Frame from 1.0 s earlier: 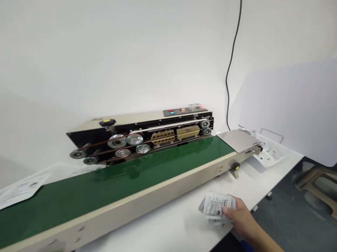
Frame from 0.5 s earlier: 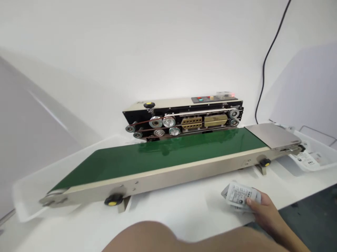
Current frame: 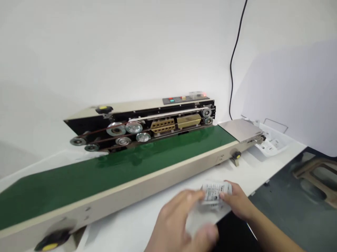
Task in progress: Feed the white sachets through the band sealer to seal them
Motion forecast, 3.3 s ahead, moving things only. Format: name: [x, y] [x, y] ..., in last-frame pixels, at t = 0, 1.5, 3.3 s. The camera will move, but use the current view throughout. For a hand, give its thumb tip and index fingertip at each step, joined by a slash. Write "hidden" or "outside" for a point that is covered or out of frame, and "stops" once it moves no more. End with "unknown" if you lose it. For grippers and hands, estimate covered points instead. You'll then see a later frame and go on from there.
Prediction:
small stack of white sachets: [216, 194] [214, 188] hidden
right hand: [219, 195]/[217, 191] [227, 181]/[224, 178] unknown

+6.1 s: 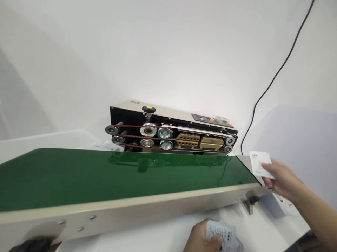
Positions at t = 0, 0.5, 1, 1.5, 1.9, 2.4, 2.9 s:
small stack of white sachets: hidden [223, 234] [223, 238] [225, 239] [223, 242] [218, 235] [222, 242]
white printed sachet: [261, 164] [236, 151] [230, 151] [218, 154] stops
white printed sachet: hidden hidden hidden hidden hidden [243, 246] outside
right hand: [258, 164]/[259, 163] [243, 151]/[242, 151] [236, 151]/[236, 153] [251, 198]/[254, 190] [233, 245]/[233, 238] outside/[231, 239] [212, 248]/[217, 231]

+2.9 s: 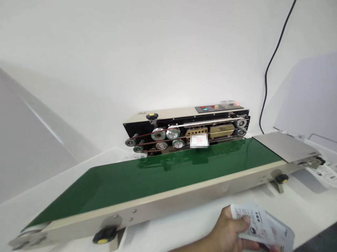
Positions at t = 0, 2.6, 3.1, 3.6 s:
white printed sachet: [278, 235] [243, 130] [224, 137] [224, 137]
right hand: [243, 225]/[245, 211] [252, 136]/[250, 138] [251, 139]/[249, 139] [278, 217]/[278, 205]

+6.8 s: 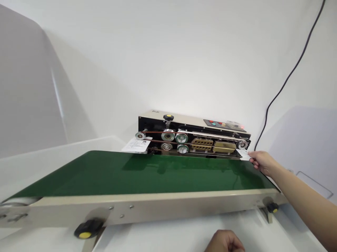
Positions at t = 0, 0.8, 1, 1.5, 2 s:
white printed sachet: [244, 155] [231, 153] stops
left hand: outside outside [254, 249]/[242, 250] unknown
right hand: [247, 154]/[249, 155] [265, 151]/[263, 149] [291, 160]/[291, 158] [303, 189]/[299, 189] [297, 203]/[295, 195]

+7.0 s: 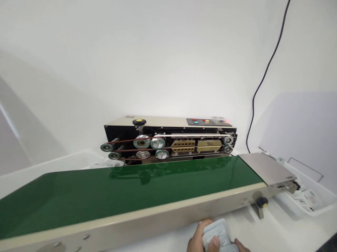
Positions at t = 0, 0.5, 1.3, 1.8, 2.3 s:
thick bunch of white sachets: hidden hidden [228, 243] [227, 244] [230, 251]

